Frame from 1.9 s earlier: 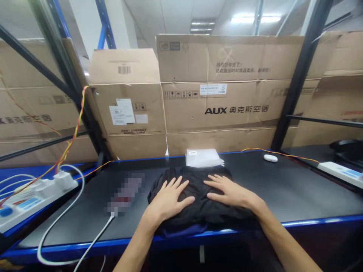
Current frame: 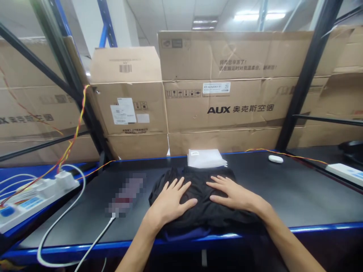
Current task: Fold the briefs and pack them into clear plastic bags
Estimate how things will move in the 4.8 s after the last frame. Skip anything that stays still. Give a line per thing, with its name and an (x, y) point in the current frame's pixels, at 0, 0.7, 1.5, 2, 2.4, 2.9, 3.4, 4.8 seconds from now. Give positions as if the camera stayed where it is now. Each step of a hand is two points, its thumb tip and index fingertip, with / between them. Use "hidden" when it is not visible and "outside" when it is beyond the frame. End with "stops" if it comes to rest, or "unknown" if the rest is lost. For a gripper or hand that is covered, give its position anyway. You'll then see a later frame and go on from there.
black briefs: (202, 199) (202, 199) (202, 199) (204, 197) (204, 196) (205, 202) (203, 207) (190, 202)

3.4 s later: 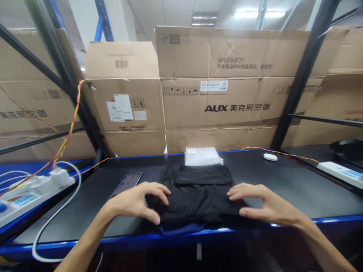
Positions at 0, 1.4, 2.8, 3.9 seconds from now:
black briefs: (199, 202) (186, 198) (209, 191) (216, 185)
left hand: (162, 218)/(168, 205) (158, 186)/(145, 195) (201, 189)/(202, 193) (198, 177)/(195, 169)
right hand: (239, 209)/(230, 201) (194, 196)/(188, 185) (223, 189)/(216, 180) (238, 187)/(230, 179)

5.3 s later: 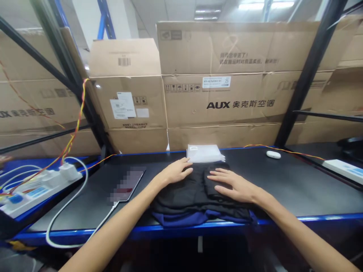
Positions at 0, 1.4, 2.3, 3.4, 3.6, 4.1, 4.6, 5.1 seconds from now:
black briefs: (219, 184) (219, 184) (216, 174) (198, 170) (200, 166) (199, 166) (199, 167) (193, 166)
clear plastic bag: (205, 153) (198, 159) (196, 160) (198, 161) (198, 161) (198, 162) (198, 162) (193, 161)
left hand: (192, 170)/(194, 166) (187, 174)/(192, 173) (186, 170)/(187, 167) (188, 172)/(191, 168) (187, 171)/(191, 168) (186, 172)/(190, 169) (184, 172)/(189, 171) (175, 166)/(179, 166)
right hand: (216, 189)/(207, 178) (223, 193)/(208, 179) (219, 182)/(207, 174) (196, 170)/(197, 171) (194, 168)/(195, 170) (195, 172)/(193, 171) (196, 170)/(194, 171) (210, 171)/(202, 168)

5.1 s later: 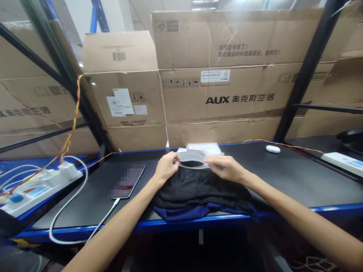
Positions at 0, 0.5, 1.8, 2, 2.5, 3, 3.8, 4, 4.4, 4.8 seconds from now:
black briefs: (193, 162) (193, 158) (196, 160) (195, 160) (198, 159) (170, 153) stops
clear plastic bag: (193, 157) (193, 157) (196, 160) (194, 161) (198, 159) (168, 153) stops
left hand: (175, 162)/(179, 162) (197, 171)/(201, 169) (175, 165)/(174, 168) (170, 165)/(170, 168) (183, 164)/(191, 158) (167, 160)/(170, 153) (193, 180)/(195, 167) (193, 180)/(196, 167) (186, 163)/(186, 160) (183, 160)/(184, 159)
right hand: (210, 167)/(202, 164) (210, 170)/(206, 170) (218, 172)/(213, 172) (218, 172)/(213, 171) (216, 169)/(208, 164) (209, 179)/(204, 173) (208, 181)/(202, 169) (209, 182)/(202, 169) (215, 160)/(211, 159) (221, 160)/(218, 160)

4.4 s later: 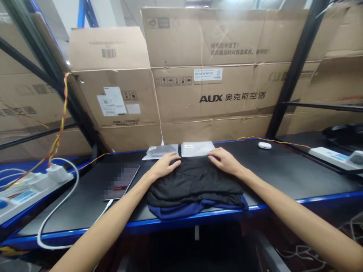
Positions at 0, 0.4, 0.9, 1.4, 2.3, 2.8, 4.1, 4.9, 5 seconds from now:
black briefs: (195, 182) (195, 181) (194, 182) (196, 183) (193, 179) (183, 181) (204, 177) (208, 170) (214, 168)
left hand: (180, 162)/(181, 159) (178, 159)/(179, 158) (175, 172)/(182, 175) (177, 189)/(176, 185) (170, 172)/(170, 171) (158, 173)/(145, 184) (205, 184)/(206, 179) (194, 165)/(191, 158) (207, 164)/(204, 155)
right hand: (209, 158)/(206, 157) (216, 157)/(212, 157) (222, 169)/(214, 169) (224, 185)/(220, 182) (218, 170)/(220, 169) (195, 179)/(191, 171) (217, 172)/(211, 166) (233, 166)/(226, 159) (238, 167)/(230, 162)

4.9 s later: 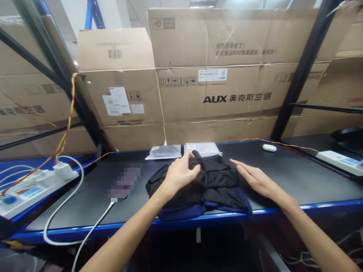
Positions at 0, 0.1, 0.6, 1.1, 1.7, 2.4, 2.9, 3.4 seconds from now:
black briefs: (213, 172) (219, 170) (222, 180) (215, 176) stops
clear plastic bag: (203, 149) (203, 149) (203, 149) (203, 149) (203, 149) (199, 151) (195, 153) (197, 154)
left hand: (197, 166)/(194, 159) (211, 165)/(207, 156) (233, 192)/(225, 169) (189, 183)/(191, 172) (193, 166)/(195, 158) (183, 160)/(191, 157) (187, 160)/(186, 167) (188, 163)/(190, 157)
right hand: (237, 168)/(229, 161) (242, 169)/(234, 164) (239, 170)/(231, 164) (219, 189)/(207, 171) (217, 187)/(206, 170) (216, 178)/(207, 172) (217, 176)/(209, 172) (216, 177)/(210, 174)

